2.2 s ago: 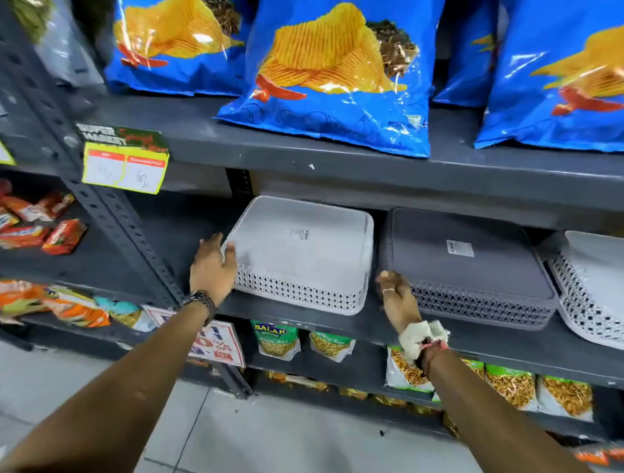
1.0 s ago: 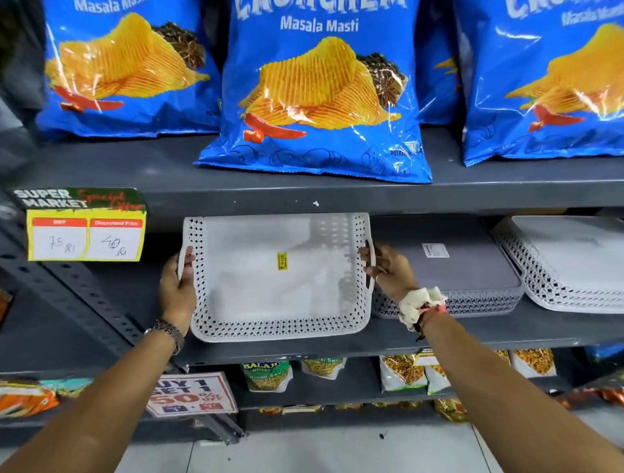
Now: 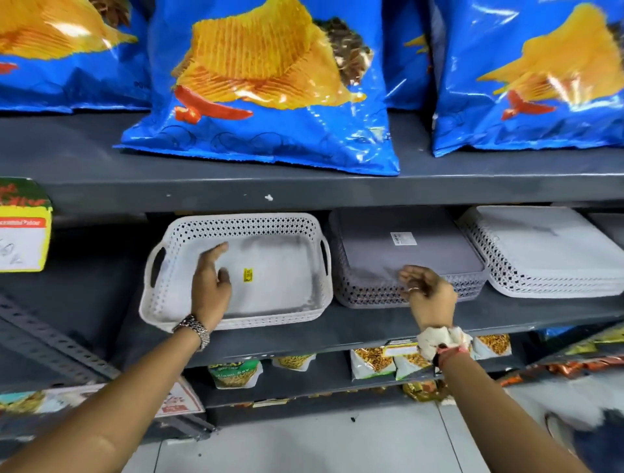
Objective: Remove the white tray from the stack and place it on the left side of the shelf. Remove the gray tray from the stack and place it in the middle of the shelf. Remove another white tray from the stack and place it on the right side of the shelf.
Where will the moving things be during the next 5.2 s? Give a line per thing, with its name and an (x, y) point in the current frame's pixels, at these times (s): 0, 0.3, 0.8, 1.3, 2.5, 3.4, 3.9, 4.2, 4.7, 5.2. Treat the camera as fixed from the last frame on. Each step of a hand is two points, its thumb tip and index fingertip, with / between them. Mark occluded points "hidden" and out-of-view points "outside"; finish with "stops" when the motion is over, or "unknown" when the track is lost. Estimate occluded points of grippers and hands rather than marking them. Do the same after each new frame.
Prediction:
gray perforated plastic tray: (405, 254) (405, 254) (410, 256) (445, 228) (417, 260) stops
white perforated plastic tray: (546, 250) (546, 250) (546, 250) (546, 250) (546, 250) (533, 252) (574, 218) (562, 247) (540, 251) (546, 254)
left hand: (220, 271)/(225, 246) (321, 262)/(326, 244) (356, 243)/(347, 262) (353, 236)/(373, 237) (397, 254)/(391, 231) (539, 233)/(503, 247) (552, 202)/(535, 211) (536, 234)/(523, 228) (506, 255)/(493, 233) (467, 237)/(452, 222)
right hand: (412, 295)/(403, 273) (494, 290)/(482, 271) (485, 253)/(480, 252) (527, 241)/(516, 232) (542, 266)/(524, 252) outside/(619, 243) outside outside outside/(617, 229) (611, 236)/(604, 218)

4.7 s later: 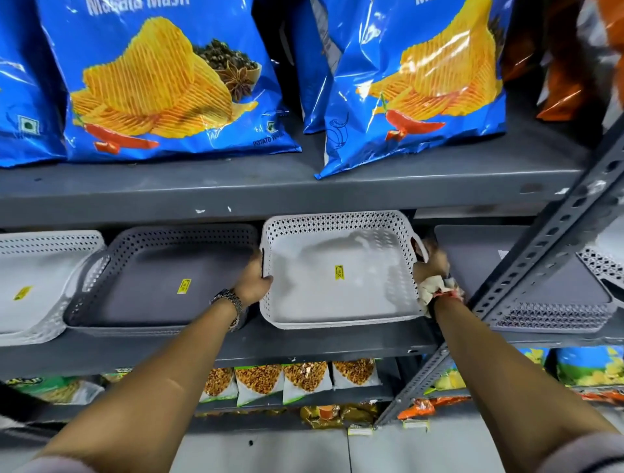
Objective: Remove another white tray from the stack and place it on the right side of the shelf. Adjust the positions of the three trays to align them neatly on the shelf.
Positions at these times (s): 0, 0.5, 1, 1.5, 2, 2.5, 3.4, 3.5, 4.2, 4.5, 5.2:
white perforated plastic tray: (35, 288) (35, 288) (12, 289) outside outside outside (17, 257) (12, 261) outside outside outside
gray perforated plastic tray: (171, 281) (171, 281) (171, 281) (164, 282) (165, 284) (172, 277) (181, 248) (180, 254) (165, 296) stops
white perforated plastic tray: (340, 270) (340, 274) (325, 272) (314, 275) (315, 277) (316, 273) (307, 245) (308, 249) (311, 288) (311, 293) (308, 294)
left hand: (270, 276)/(270, 251) (215, 256)/(213, 240) (94, 289)/(76, 273) (73, 296)/(86, 276) (78, 300)/(80, 280) (82, 296)/(88, 292) (104, 264)/(109, 259) (102, 270)/(106, 264) (67, 318)/(70, 316) (63, 321)/(69, 318) (63, 323)/(64, 310)
right hand: (426, 266)/(428, 245) (387, 254)/(393, 233) (262, 278)/(280, 269) (249, 292)/(257, 282) (249, 292)/(258, 285) (251, 281)/(262, 284) (249, 254)/(260, 252) (249, 260)/(260, 259) (245, 306)/(258, 304) (244, 310)/(257, 308) (240, 309)/(254, 311)

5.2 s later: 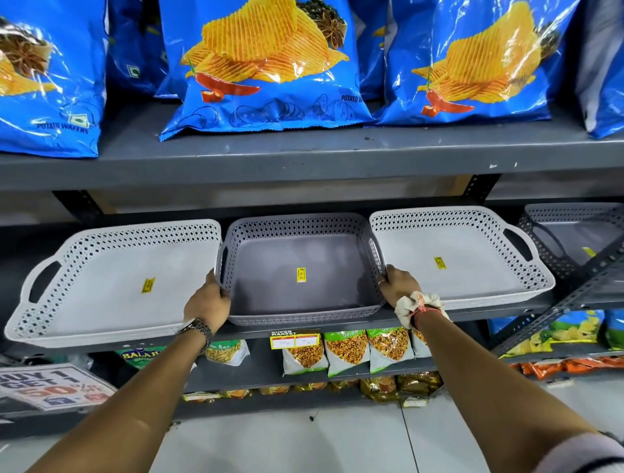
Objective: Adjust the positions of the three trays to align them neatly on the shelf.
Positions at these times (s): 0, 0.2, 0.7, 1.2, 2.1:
white perforated plastic tray: (454, 258) (456, 259) (452, 259) (439, 259) (446, 259)
left hand: (221, 291)/(214, 280) (222, 289)/(209, 268) (204, 293)/(201, 309) (199, 296)/(189, 318) (205, 298)/(203, 289)
right hand: (382, 275)/(388, 278) (381, 275)/(388, 279) (377, 291)/(385, 271) (375, 296)/(374, 287) (381, 291)/(385, 271)

